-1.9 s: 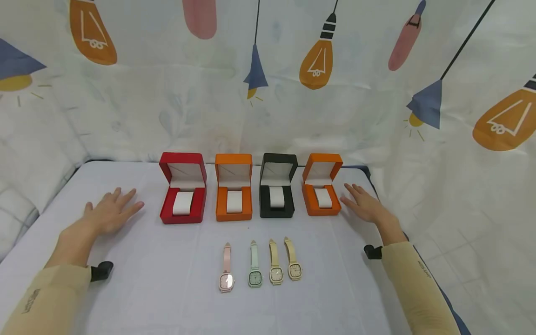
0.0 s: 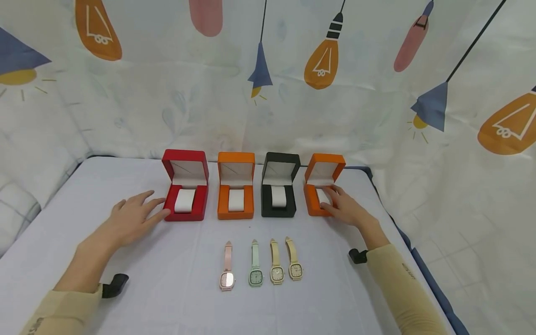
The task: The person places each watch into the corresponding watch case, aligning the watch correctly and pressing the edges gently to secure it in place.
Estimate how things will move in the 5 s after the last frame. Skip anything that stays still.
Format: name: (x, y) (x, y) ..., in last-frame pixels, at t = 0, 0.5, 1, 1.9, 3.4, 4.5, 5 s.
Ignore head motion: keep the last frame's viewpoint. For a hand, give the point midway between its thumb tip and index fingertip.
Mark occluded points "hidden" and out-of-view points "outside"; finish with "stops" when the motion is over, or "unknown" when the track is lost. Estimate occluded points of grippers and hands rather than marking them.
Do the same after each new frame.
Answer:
left hand: (154, 209) (171, 212) (188, 220) (212, 235) (222, 245) (215, 242) (213, 245)

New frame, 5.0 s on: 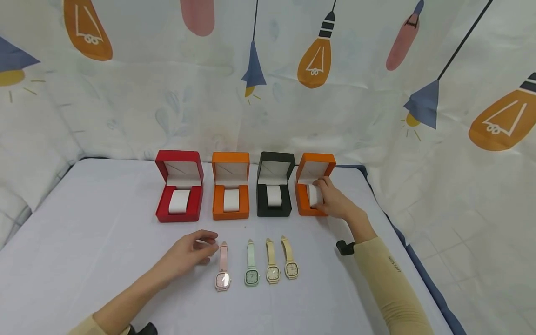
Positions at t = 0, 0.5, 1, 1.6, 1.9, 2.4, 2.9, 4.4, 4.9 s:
pink watch: (223, 274) (223, 274) (223, 274) (223, 275) (222, 275) (223, 274) (224, 274) (223, 259) (224, 245)
white watch cushion: (313, 195) (313, 194) (314, 194) (316, 191) (317, 187) (318, 184) (318, 186) (303, 192) (295, 196)
left hand: (208, 246) (207, 255) (211, 261) (213, 262) (213, 263) (213, 267) (216, 269) (216, 251) (216, 237)
right hand: (306, 196) (307, 196) (307, 196) (308, 192) (309, 187) (311, 184) (310, 185) (299, 190) (290, 194)

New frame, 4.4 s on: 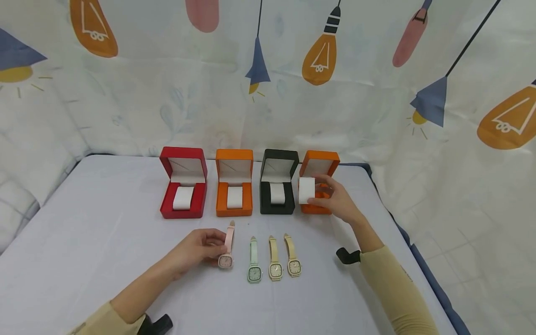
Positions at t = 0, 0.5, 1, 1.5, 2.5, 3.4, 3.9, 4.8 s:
pink watch: (226, 256) (227, 242) (232, 231) (240, 224) (247, 220) (247, 222) (249, 222) (255, 212)
white watch cushion: (307, 190) (298, 194) (287, 199) (278, 203) (263, 213) (260, 213) (260, 212) (266, 206)
left hand: (219, 248) (219, 234) (223, 222) (229, 216) (237, 209) (236, 212) (238, 211) (246, 215)
right hand: (302, 188) (294, 192) (282, 198) (273, 202) (258, 212) (253, 212) (254, 212) (260, 205)

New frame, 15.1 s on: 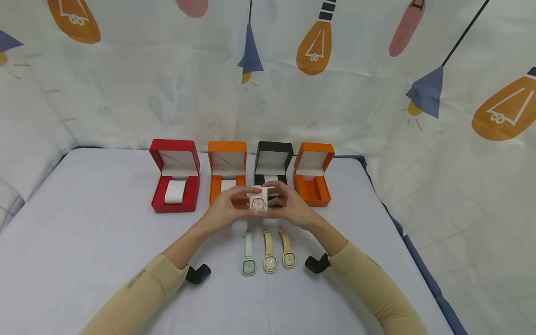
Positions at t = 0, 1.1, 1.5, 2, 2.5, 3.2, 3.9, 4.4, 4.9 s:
pink watch: (258, 203) (257, 200) (257, 198) (259, 197) (264, 197) (287, 191) (308, 183) (315, 181) (316, 182)
white watch cushion: (259, 200) (258, 200) (258, 198) (259, 197) (264, 197) (285, 191) (304, 183) (312, 182) (314, 184)
right hand: (254, 201) (252, 201) (252, 199) (253, 198) (257, 198) (281, 192) (301, 183) (309, 182) (310, 183)

